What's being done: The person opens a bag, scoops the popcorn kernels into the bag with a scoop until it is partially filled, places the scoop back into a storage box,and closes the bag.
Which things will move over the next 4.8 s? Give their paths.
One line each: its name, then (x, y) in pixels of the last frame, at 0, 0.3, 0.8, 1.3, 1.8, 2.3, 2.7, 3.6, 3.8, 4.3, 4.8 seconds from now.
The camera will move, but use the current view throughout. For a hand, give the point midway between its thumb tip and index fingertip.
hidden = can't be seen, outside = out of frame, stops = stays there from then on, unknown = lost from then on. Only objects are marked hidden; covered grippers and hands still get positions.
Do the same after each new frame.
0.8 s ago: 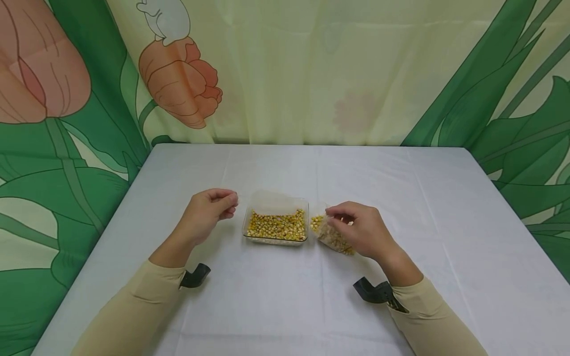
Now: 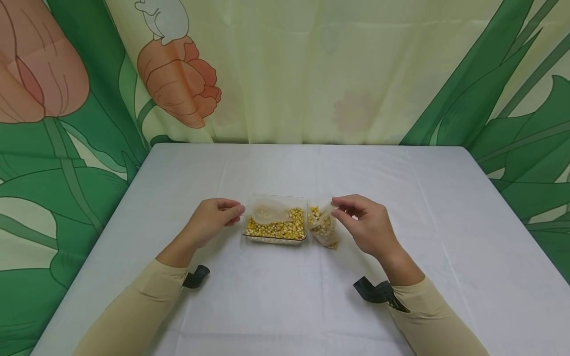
clear plastic bag of popcorn kernels: (324, 225) (324, 225) (324, 225) (326, 227) (326, 226) (326, 224) (329, 224) (336, 221) stops
left hand: (244, 207) (237, 198) (294, 211) (320, 215) (318, 213) (318, 214) (323, 215) (326, 203) stops
right hand: (336, 208) (337, 208) (337, 207) (335, 207) (335, 207) (341, 193) (338, 196) (373, 198) (372, 202) (368, 204) (368, 207)

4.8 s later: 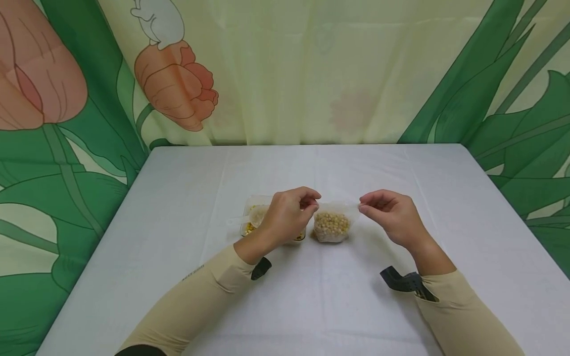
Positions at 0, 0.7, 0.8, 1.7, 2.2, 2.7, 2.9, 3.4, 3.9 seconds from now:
left hand: (322, 204) (328, 206) (330, 206) (335, 206) (337, 208) (338, 207) (336, 207) (323, 206) unknown
right hand: (364, 206) (358, 208) (358, 208) (348, 208) (340, 209) (343, 209) (343, 210) (352, 208) unknown

